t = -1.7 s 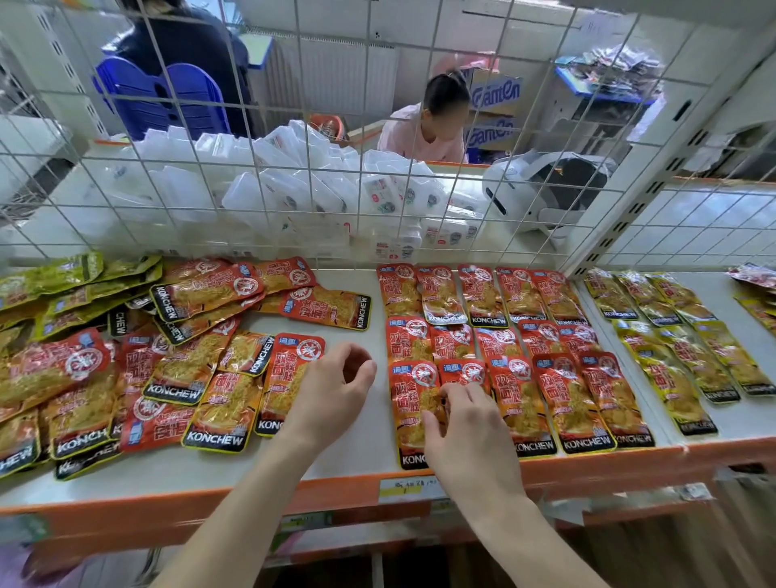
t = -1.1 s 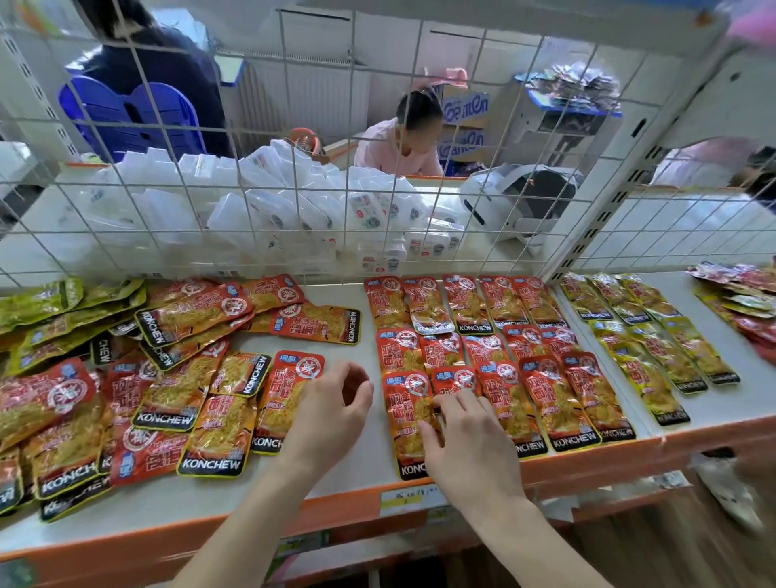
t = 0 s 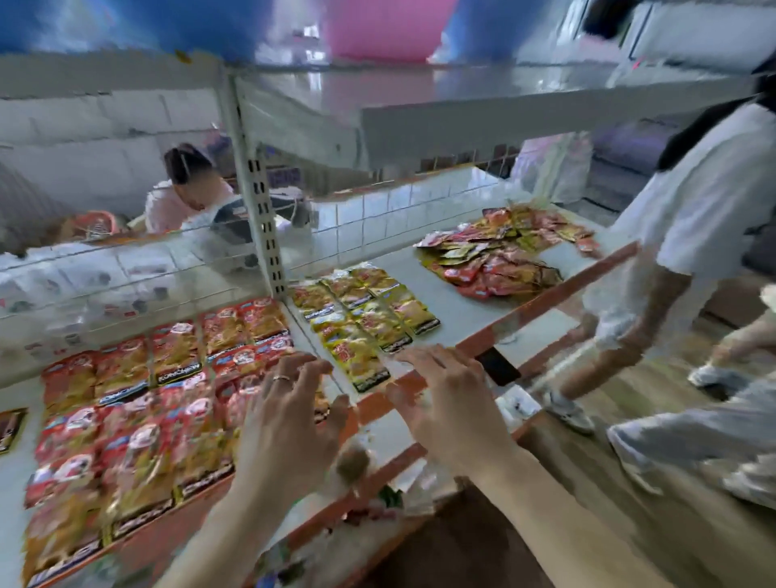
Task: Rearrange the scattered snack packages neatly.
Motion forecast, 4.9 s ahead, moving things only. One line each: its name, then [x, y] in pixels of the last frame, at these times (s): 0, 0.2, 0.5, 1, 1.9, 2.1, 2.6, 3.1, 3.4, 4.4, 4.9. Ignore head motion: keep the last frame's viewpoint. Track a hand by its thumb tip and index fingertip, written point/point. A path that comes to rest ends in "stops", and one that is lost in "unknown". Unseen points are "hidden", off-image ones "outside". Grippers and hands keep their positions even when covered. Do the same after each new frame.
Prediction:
red KONCHEW snack packet: hidden [539, 240] [539, 240] [539, 240] [539, 240] [539, 240] [547, 238] [548, 240] [543, 239] [457, 260] [380, 338]
red KONCHEW snack packet: [587, 246] [587, 246] [587, 246] [587, 246] [587, 246] [587, 246] [585, 253] [573, 259] [569, 257] [503, 250] [428, 311]
left hand: [339, 402]/[327, 376] [429, 380]/[411, 349] [502, 356]/[487, 323] [523, 276]/[506, 240] [557, 254]/[532, 239] [564, 253]/[539, 239] [556, 244]/[543, 229] [555, 247]/[543, 232] [544, 240]/[544, 236] [465, 262]/[467, 250] [382, 335]/[385, 325]
right hand: [387, 383]/[393, 357] [471, 360]/[468, 344] [546, 339]/[541, 323] [543, 288]/[549, 259] [574, 248]/[571, 230] [581, 249]/[577, 232] [579, 246]/[579, 250] [581, 244]/[592, 239] [574, 246]/[580, 247] [519, 245]/[509, 247] [435, 303]/[427, 302]

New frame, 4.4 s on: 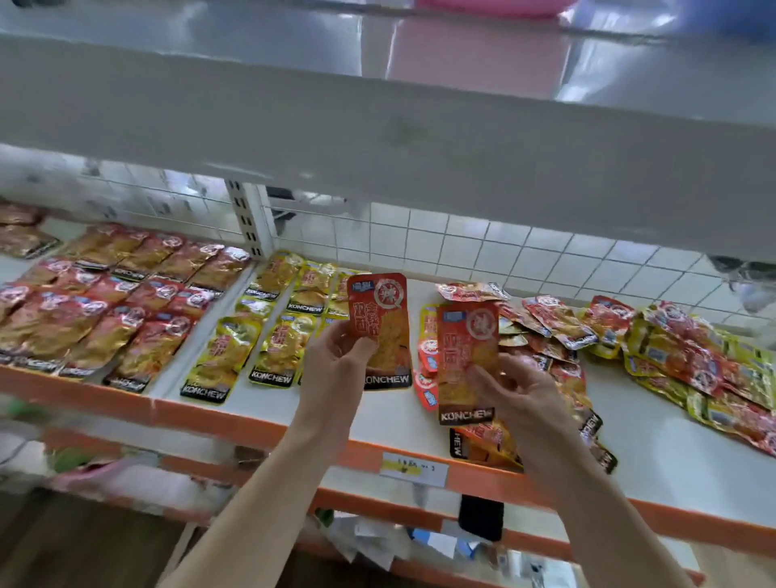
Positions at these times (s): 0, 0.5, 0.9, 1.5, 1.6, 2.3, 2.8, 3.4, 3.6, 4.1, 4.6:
red KONCHEW snack packet: [380, 330] [153, 352] [26, 369] outside outside outside outside outside outside outside outside
red KONCHEW snack packet: [467, 361] [264, 364] [134, 379] [77, 320] [66, 307] [8, 241] [12, 234] [29, 228] [35, 233] [29, 226] [34, 226]
left hand: [374, 338]/[382, 324] [149, 349]/[153, 341] [24, 358]/[33, 356] [0, 311]/[2, 308] outside outside outside/[7, 230] [4, 218]/[3, 220] [9, 223]/[3, 228] [9, 224]/[23, 205] [17, 238]/[25, 222]
right hand: [467, 371]/[460, 362] [265, 360]/[258, 352] [143, 375]/[136, 367] [91, 313]/[95, 307] [83, 301]/[84, 295] [22, 239]/[27, 232] [30, 232]/[33, 229] [44, 223]/[51, 226] [49, 227]/[63, 230] [37, 231]/[71, 206] [36, 235]/[74, 220]

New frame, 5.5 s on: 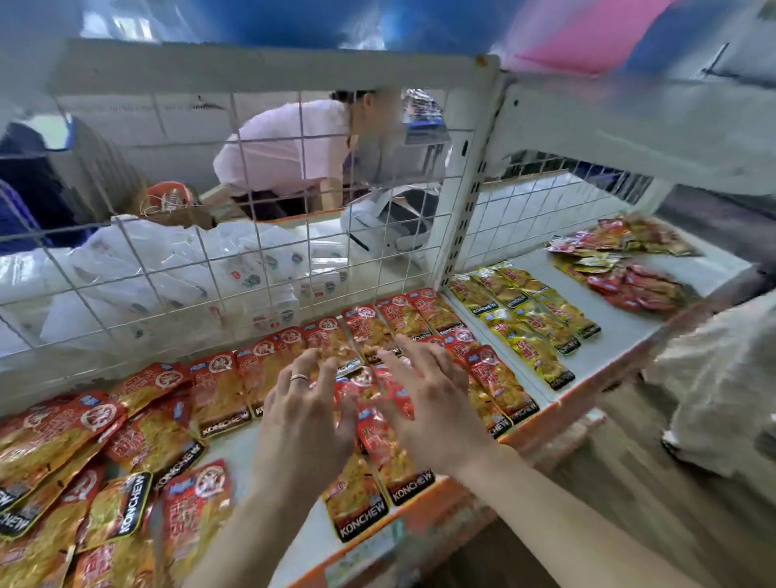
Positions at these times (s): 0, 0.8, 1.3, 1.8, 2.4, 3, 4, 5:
red KONCHEW snack packet: hidden [678, 249] [678, 249] [678, 249] [678, 249] [678, 249] [684, 258] [675, 264]
left hand: [348, 402]/[330, 367] [749, 387]/[703, 348] outside outside/[769, 245] [738, 277]/[719, 241] [716, 258]/[698, 234] [708, 264]/[676, 252] [712, 264]/[687, 246]
right hand: [373, 388]/[377, 345] outside/[771, 345] outside outside [770, 265]/[770, 245] [737, 245]/[731, 228] [699, 265]/[687, 247] [702, 271]/[688, 257]

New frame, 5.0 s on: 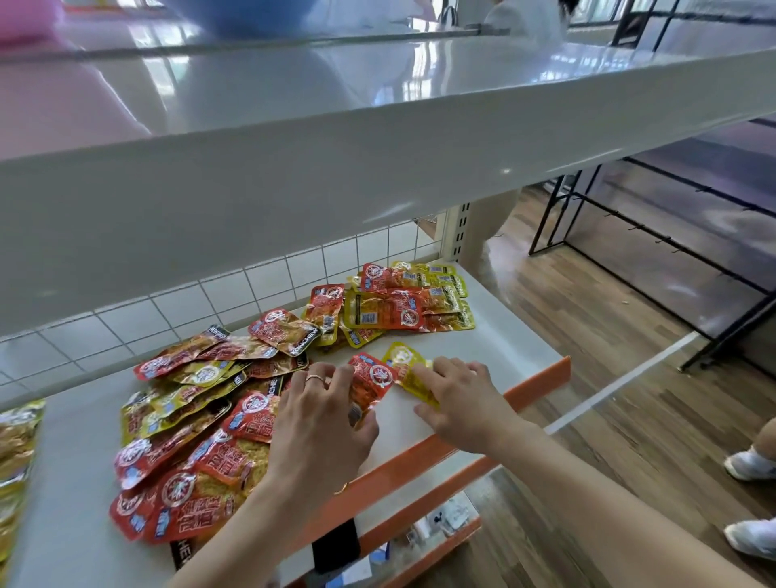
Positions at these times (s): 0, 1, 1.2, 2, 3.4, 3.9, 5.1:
red KONCHEW snack packet: [366, 384] [225, 435] [163, 484] outside outside outside outside
yellow KONCHEW snack packet: [415, 373] [345, 402] [285, 466] outside outside outside outside
left hand: [377, 406]/[351, 363] [205, 451]/[213, 429] [113, 524]/[132, 489] unknown
right hand: [414, 398]/[410, 362] [353, 385]/[339, 370] [298, 448]/[275, 445] outside outside outside outside

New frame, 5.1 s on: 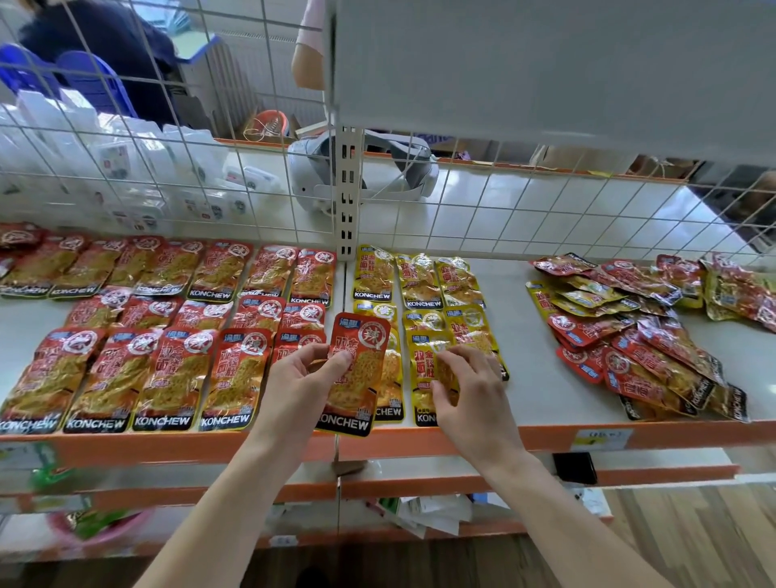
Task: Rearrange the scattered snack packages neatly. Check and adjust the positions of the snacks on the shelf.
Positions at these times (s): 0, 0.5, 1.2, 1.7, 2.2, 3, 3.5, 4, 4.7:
red KONCHEW snack packet: [353, 373] [345, 381] [305, 415] [125, 490] outside [15, 320] [43, 317] [64, 311] [68, 309]
left hand: [354, 351]/[354, 354] [340, 364]/[338, 358] [301, 404]/[302, 396] [94, 490]/[89, 481] outside outside [29, 301]/outside [40, 326]/[29, 301] [37, 352]/[61, 321]
right hand: [430, 384]/[437, 352] [432, 389]/[436, 355] [388, 418]/[393, 374] [228, 479]/[229, 413] [68, 385]/[92, 334] [58, 321]/[81, 281] [67, 314]/[94, 281] [28, 346]/[69, 299] [28, 359]/[67, 308]

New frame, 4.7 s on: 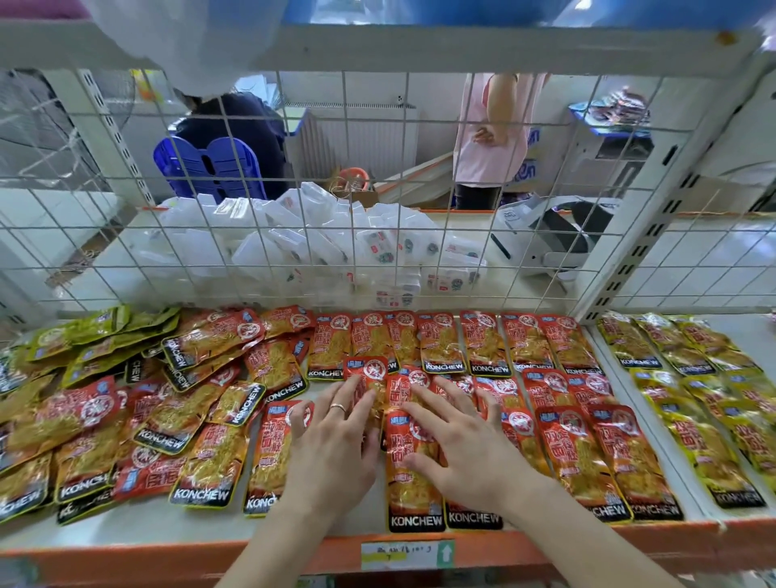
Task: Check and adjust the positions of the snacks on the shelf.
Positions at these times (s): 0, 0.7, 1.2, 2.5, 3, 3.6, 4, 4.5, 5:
left hand: [374, 438]/[370, 404] [383, 442]/[384, 398] [390, 456]/[377, 404] outside outside [76, 504]/[69, 446] [37, 508]/[48, 451] [2, 415]/[28, 372] [69, 365]/[65, 312]
right hand: [400, 451]/[400, 393] [397, 449]/[401, 390] [416, 456]/[414, 394] outside/[18, 562] outside/[60, 522] [114, 509]/[155, 435] [73, 513]/[118, 434] [153, 357]/[188, 323] [127, 366]/[146, 348]

